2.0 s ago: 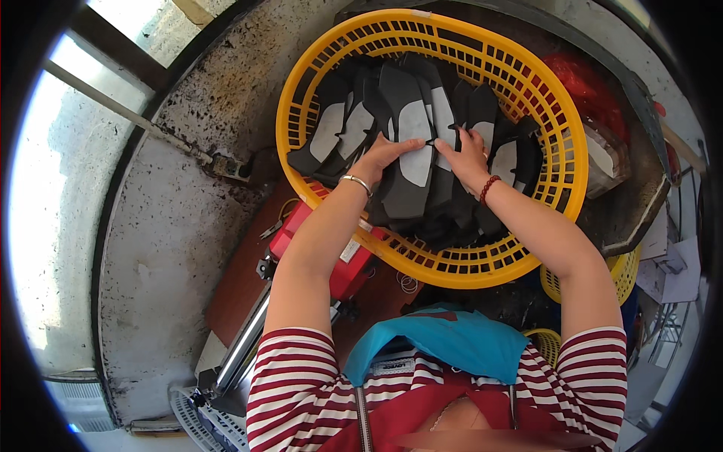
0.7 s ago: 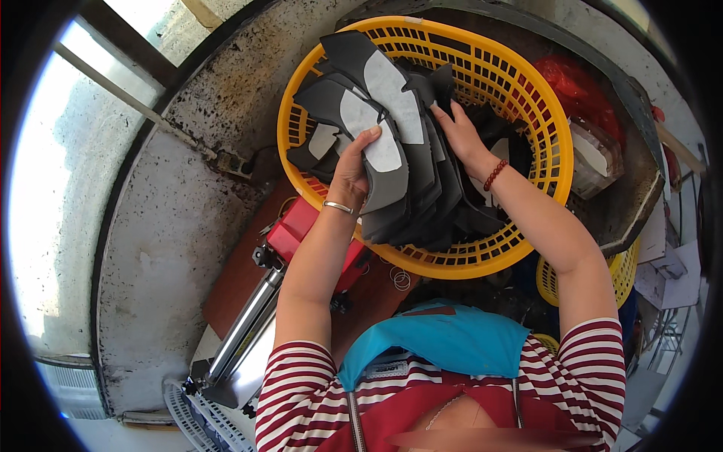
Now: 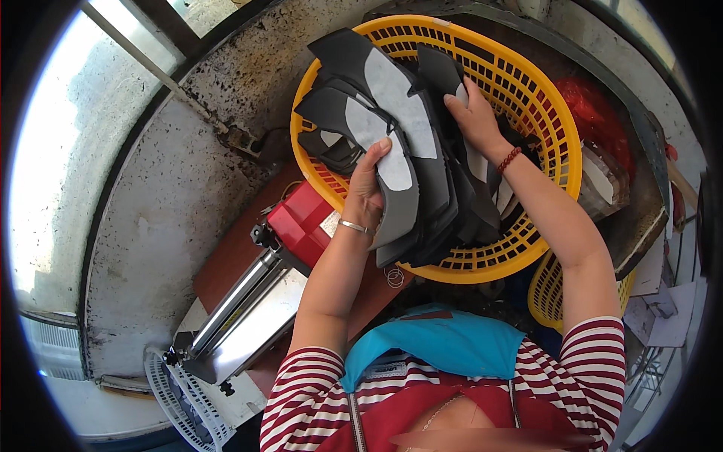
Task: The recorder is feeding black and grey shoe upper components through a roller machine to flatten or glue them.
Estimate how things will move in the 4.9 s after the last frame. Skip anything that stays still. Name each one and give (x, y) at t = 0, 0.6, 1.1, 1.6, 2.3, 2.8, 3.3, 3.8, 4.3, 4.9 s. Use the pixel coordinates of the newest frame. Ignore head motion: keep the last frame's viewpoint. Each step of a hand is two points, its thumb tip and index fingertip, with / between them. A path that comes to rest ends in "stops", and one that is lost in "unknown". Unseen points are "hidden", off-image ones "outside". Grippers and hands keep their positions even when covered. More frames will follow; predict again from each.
stack of black and grey shoe uppers: (398, 153) (360, 176) (292, 298) (277, 387) (300, 359) (281, 367) (271, 372) stops
black shoe upper piece: hidden hidden hidden hidden hidden hidden hidden (248, 339) (251, 305) hidden
left hand: (386, 141)/(392, 141) (353, 176)/(360, 164) (307, 335)/(268, 274) (286, 392)/(286, 389) (307, 372)/(305, 360) (283, 373)/(266, 356) (255, 378)/(255, 370) (206, 318)/(209, 311) (201, 295)/(200, 286) (198, 299)/(203, 291)
right hand: (443, 96)/(462, 77) (402, 129)/(394, 130) (345, 345)/(348, 279) (312, 375)/(295, 363) (342, 344)/(335, 349) (298, 372)/(287, 365) (297, 377)/(291, 371) (276, 348)/(270, 347) (293, 379)/(286, 374) (262, 338)/(256, 334)

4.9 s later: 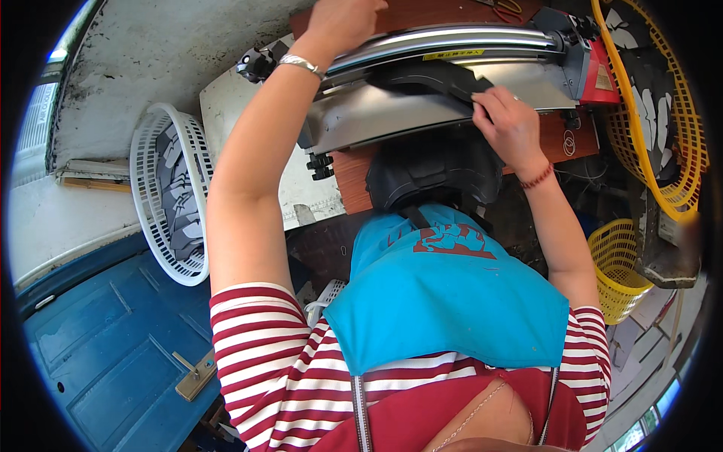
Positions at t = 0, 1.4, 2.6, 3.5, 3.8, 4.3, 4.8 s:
black shoe upper piece: hidden hidden hidden (483, 74) (452, 14) hidden hidden
black shoe upper piece: hidden hidden hidden hidden hidden (443, 76) (457, 14)
bunch of black and grey shoe uppers: hidden hidden hidden (395, 20) (381, 16) (348, 10) (388, 16)
left hand: (366, 10)/(376, 6) (401, 30)/(396, 35) (380, 22)/(375, 23) (378, 29)/(376, 29) outside (380, 22)/(390, 24) outside
right hand: (479, 109)/(478, 100) (469, 111)/(471, 105) (441, 188)/(438, 172) (451, 164)/(446, 148) (445, 189)/(441, 178) (480, 110)/(479, 102) (439, 190)/(438, 180)

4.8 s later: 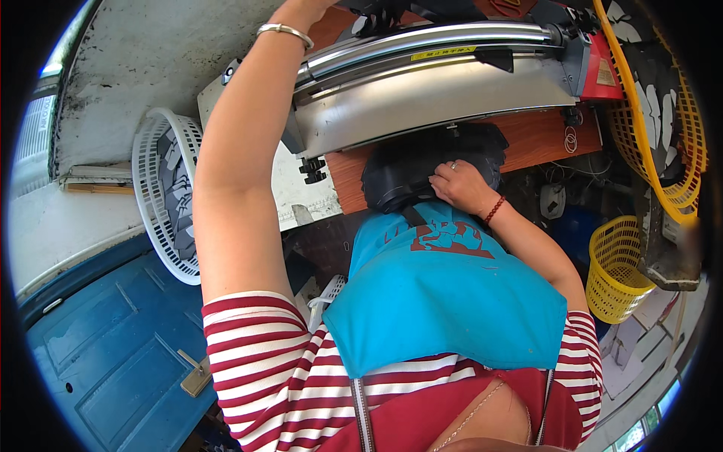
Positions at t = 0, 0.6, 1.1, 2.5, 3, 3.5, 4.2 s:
black shoe upper piece: hidden (458, 79) (438, 1) hidden hidden hidden hidden
bunch of black and grey shoe uppers: (378, 16) (399, 19) (368, 10) (217, 23) (112, 203) (180, 189) (181, 194)
left hand: outside (386, 27)/(395, 28) outside (130, 35)/(133, 31) (102, 212)/(98, 217) (198, 192)/(192, 181) (357, 45)/(360, 32)
right hand: (435, 191)/(433, 181) (466, 123)/(469, 117) (447, 187)/(443, 177) (439, 199)/(418, 172) (441, 194)/(418, 174) (444, 190)/(427, 161) (470, 181)/(467, 174)

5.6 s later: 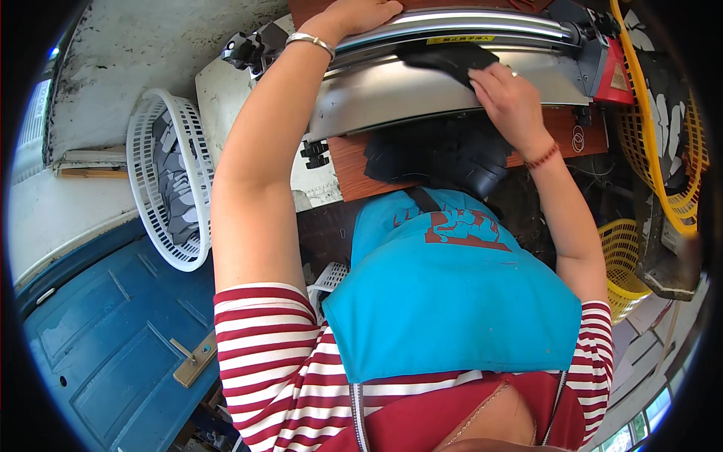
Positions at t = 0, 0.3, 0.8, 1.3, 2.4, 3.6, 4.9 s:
black shoe upper piece: (450, 59) (505, 60) hidden hidden hidden hidden hidden
black shoe upper piece: hidden hidden (435, 154) (471, 88) (490, 143) (468, 114) hidden
bunch of black and grey shoe uppers: hidden hidden hidden hidden (390, 4) outside (349, 11)
left hand: (389, 10)/(378, 17) outside outside (398, 8)/(380, 21) (381, 10)/(364, 23) (407, 8)/(390, 21) outside
right hand: (476, 96)/(473, 84) (428, 189)/(421, 169) (444, 178)/(440, 172) (448, 116)/(440, 109) (492, 160)/(496, 145) (452, 64)/(466, 62) (440, 157)/(429, 142)

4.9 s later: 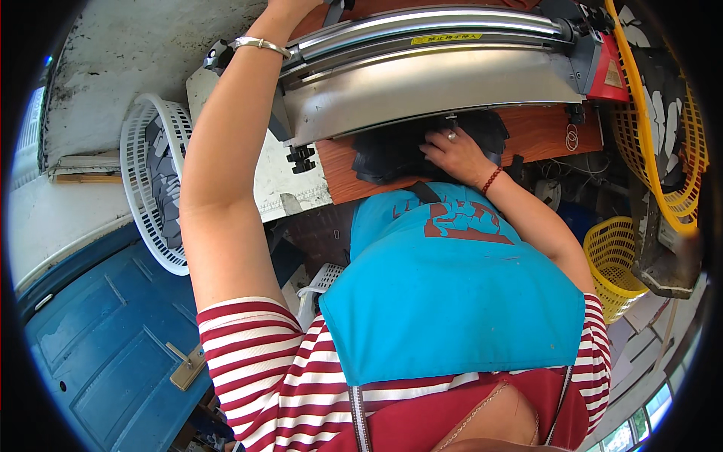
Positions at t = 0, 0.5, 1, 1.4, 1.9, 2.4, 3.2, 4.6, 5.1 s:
black shoe upper piece: hidden hidden (434, 65) (499, 56) hidden hidden hidden hidden hidden
black shoe upper piece: hidden hidden hidden hidden (431, 119) (497, 60) hidden hidden hidden
bunch of black and grey shoe uppers: (336, 11) (352, 7) (390, 3) (377, 7) (378, 7) (379, 7) (359, 0) (379, 6) outside
left hand: outside outside (374, 13)/(370, 17) outside outside (374, 2)/outside (387, 12)/(378, 19) outside outside
right hand: (431, 158)/(419, 143) (441, 172)/(435, 160) (475, 96)/(470, 85) (441, 174)/(436, 156) (492, 149)/(483, 134) (429, 176)/(424, 158) (473, 93)/(462, 78) (437, 156)/(430, 143) (492, 161)/(487, 149)

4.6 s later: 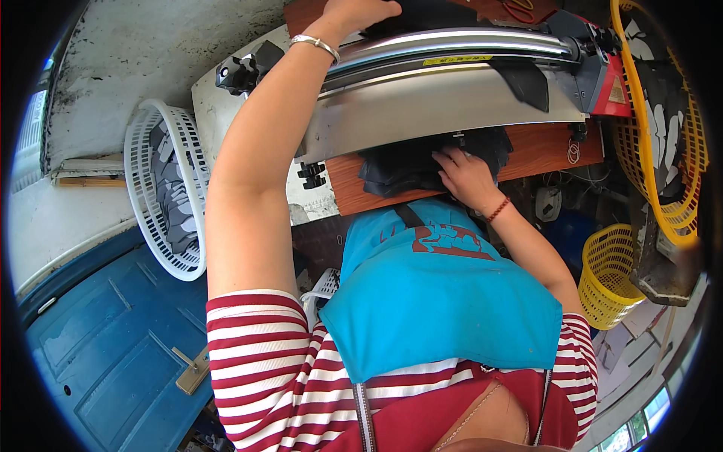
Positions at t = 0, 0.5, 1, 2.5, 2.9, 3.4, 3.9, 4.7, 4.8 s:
black shoe upper piece: hidden (433, 159) (501, 74) hidden hidden hidden hidden hidden hidden
black shoe upper piece: hidden hidden hidden (446, 93) (443, 17) hidden hidden hidden hidden
bunch of black and grey shoe uppers: (390, 20) (376, 9) (385, 14) (355, 14) (386, 11) outside (108, 192) (178, 185) (178, 185)
left hand: (388, 11)/(379, 7) outside (386, 20)/(378, 18) (397, 29)/(396, 33) (383, 3)/outside outside (115, 216)/(110, 216) (162, 160)/(152, 143) (157, 149)/(147, 131)
right hand: (443, 170)/(437, 158) (497, 181)/(493, 170) (449, 170)/(444, 157) (490, 133)/(485, 119) (444, 173)/(435, 161) (443, 156)/(441, 136) (444, 158)/(443, 137) (437, 163)/(435, 143) (439, 163)/(434, 145)

